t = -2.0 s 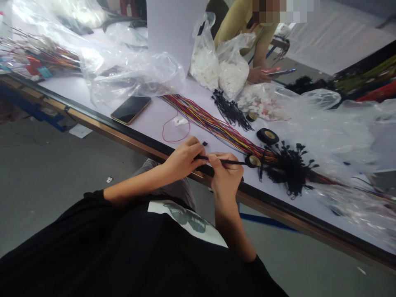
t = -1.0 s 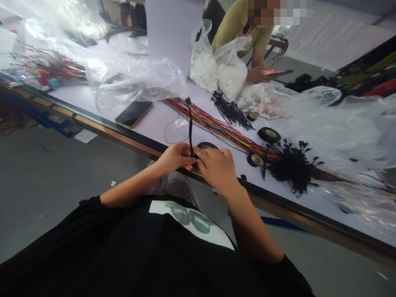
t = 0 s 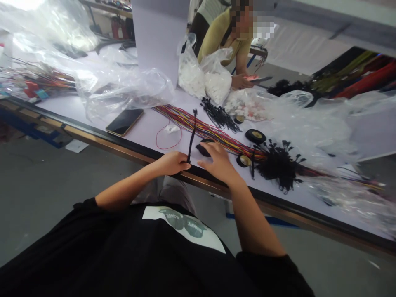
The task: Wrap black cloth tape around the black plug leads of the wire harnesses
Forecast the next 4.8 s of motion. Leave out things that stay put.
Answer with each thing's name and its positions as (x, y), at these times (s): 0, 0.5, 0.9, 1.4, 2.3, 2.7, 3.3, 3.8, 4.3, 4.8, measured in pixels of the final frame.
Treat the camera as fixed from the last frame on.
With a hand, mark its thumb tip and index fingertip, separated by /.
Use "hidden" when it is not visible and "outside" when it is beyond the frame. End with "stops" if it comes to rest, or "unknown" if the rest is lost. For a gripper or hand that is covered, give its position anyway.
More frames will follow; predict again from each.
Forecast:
black plug lead: (192, 137) (223, 148) (243, 152) (249, 152) hidden hidden hidden hidden hidden hidden
black plug lead: hidden hidden hidden hidden hidden hidden (228, 108) (202, 132) (220, 136) (197, 140)
left hand: (189, 166)/(184, 170) (201, 161)/(191, 163) (205, 160)/(200, 165) (221, 158)/(217, 162) (209, 140)/(209, 136) (204, 139)/(208, 139) (202, 136)/(205, 138) (203, 113)/(207, 116) (218, 142)/(213, 146) (197, 141)/(192, 143)
right hand: (199, 161)/(197, 148) (209, 150)/(211, 157) (233, 147)/(236, 160) (239, 146)/(242, 159) (280, 159)/(289, 163) (230, 124)/(228, 123) (230, 111)/(228, 109) (204, 147)/(198, 142) (223, 130)/(221, 136) (209, 157)/(203, 148)

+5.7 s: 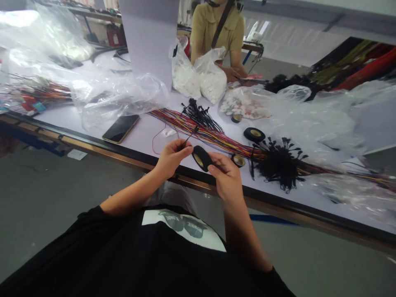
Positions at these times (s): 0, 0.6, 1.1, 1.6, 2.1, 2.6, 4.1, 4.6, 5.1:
black cloth tape roll: (202, 158) (205, 161) (207, 159) (212, 162) (214, 161) (212, 161) (196, 143) (194, 167) (197, 145)
black plug lead: (187, 141) (191, 148) (198, 152) (197, 151) (203, 151) (203, 154) (203, 158) (211, 156) (209, 156)
left hand: (193, 147)/(188, 149) (198, 153)/(200, 151) (202, 160)/(203, 154) (203, 157)/(200, 159) (202, 151)/(199, 151) (204, 154)/(196, 156) (200, 157)/(198, 155) (200, 193)/(205, 159) (200, 157)/(200, 159)
right hand: (207, 164)/(206, 153) (206, 161)/(207, 154) (204, 164)/(203, 152) (207, 159)/(202, 154) (205, 155)/(201, 159) (200, 156)/(198, 154) (206, 149)/(206, 153) (214, 147)/(215, 154) (203, 157)/(203, 157)

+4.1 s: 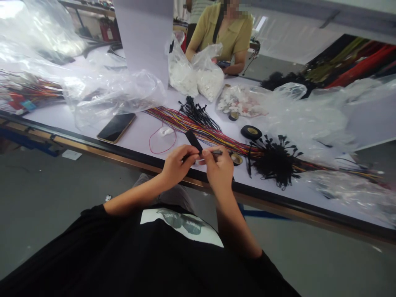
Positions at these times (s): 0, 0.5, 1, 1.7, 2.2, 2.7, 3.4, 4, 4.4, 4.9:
black cloth tape roll: (194, 142) (192, 167) (195, 144) (194, 169) (197, 145) (190, 158) (200, 142) (197, 156) (195, 149) (188, 152)
black plug lead: (200, 157) (209, 155) (207, 155) (212, 157) (208, 157) (216, 158) (216, 157) (216, 159) (209, 159) (210, 163)
left hand: (198, 156)/(195, 154) (198, 193)/(203, 158) (198, 156)/(198, 158) (199, 192)/(201, 156) (201, 159)/(199, 162) (202, 177)/(198, 150) (205, 155)/(194, 148) (203, 173)/(196, 157) (198, 160)/(197, 165) (192, 150)/(197, 153)
right hand: (204, 148)/(204, 151) (211, 146)/(213, 152) (200, 156)/(201, 155) (212, 150)/(216, 158) (203, 155)/(203, 154) (209, 151)/(213, 159) (209, 153)/(210, 156) (206, 155)/(212, 162) (199, 159)/(203, 158) (201, 158)/(204, 163)

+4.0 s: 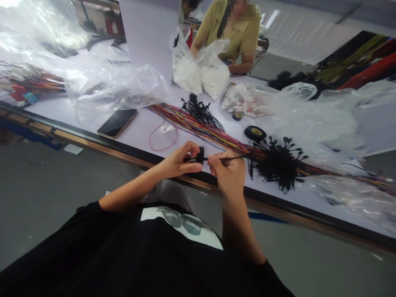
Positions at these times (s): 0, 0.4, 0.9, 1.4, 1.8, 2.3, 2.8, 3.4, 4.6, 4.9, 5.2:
black cloth tape roll: (198, 155) (195, 148) (189, 151) (196, 169) (201, 162) (192, 147) (191, 169) (195, 153) (187, 165) (196, 165) (193, 151)
left hand: (203, 173)/(197, 156) (198, 160)/(197, 165) (192, 149)/(197, 152) (202, 171)/(198, 160) (199, 165)/(194, 162) (196, 160)/(192, 159) (193, 193)/(198, 157) (195, 162)/(191, 162) (190, 187)/(196, 162) (200, 168)/(193, 160) (195, 163)/(196, 159)
right hand: (207, 154)/(213, 161) (199, 158)/(204, 157) (202, 158)/(204, 162) (208, 157)/(210, 163) (204, 159)/(205, 163) (204, 156)/(204, 159) (208, 155)/(210, 162) (201, 157)/(201, 159) (206, 152)/(209, 159) (202, 157)/(207, 163) (200, 154)/(204, 160)

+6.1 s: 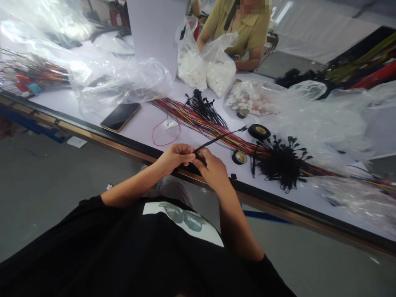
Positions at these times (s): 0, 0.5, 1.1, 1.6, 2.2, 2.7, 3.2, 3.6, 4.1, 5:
black cloth tape roll: (199, 161) (199, 152) (200, 150) (211, 136) (215, 147) stops
black plug lead: (216, 139) (214, 148) (201, 134) (202, 137) (222, 136) (234, 144) (248, 159) (248, 161) hidden hidden
black plug lead: hidden hidden hidden hidden hidden hidden hidden hidden (202, 70) (205, 162)
left hand: (198, 156)/(193, 156) (191, 150)/(192, 151) (188, 154)/(191, 150) (195, 160)/(196, 154) (198, 158)/(199, 155) (205, 159)/(205, 156) (190, 104)/(189, 102) (188, 102)/(186, 98) (194, 87)/(194, 93) (205, 166)/(203, 168)
right hand: (194, 158)/(193, 151) (196, 155)/(191, 142) (193, 154)/(191, 148) (200, 144)/(199, 141) (200, 148)/(200, 145) (212, 147)/(219, 157) (253, 146)/(255, 146) (248, 150)/(251, 149) (270, 148)/(269, 146) (203, 158)/(202, 151)

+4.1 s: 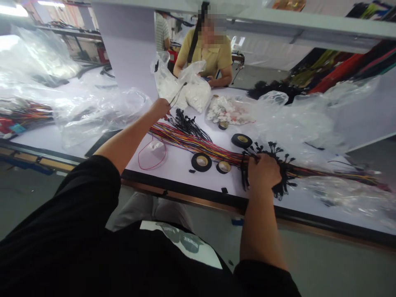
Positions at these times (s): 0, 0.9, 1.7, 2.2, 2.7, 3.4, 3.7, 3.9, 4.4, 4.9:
black cloth tape roll: (201, 162) (201, 162) (197, 163) (192, 173) (199, 178) (195, 180) (192, 160) (180, 161) (178, 190) (187, 179)
black plug lead: (176, 95) (189, 182) (176, 164) (181, 169) (183, 168) (186, 172) (189, 174) (190, 177) (195, 179) (188, 175)
left hand: (171, 109)/(173, 114) (189, 185)/(188, 189) (177, 166)/(177, 168) (185, 172)/(183, 174) (180, 167)/(181, 167) (184, 174)/(181, 175) (186, 176)/(181, 170) (188, 183)/(182, 181) (186, 182)/(181, 181) (183, 179)/(183, 181)
right hand: (250, 157)/(250, 155) (186, 178)/(184, 171) (197, 171)/(194, 165) (186, 177)/(190, 163) (191, 173)/(185, 174) (185, 174)/(183, 174) (189, 172)/(185, 161) (188, 174)/(180, 167) (197, 168)/(192, 175) (192, 171)/(188, 170)

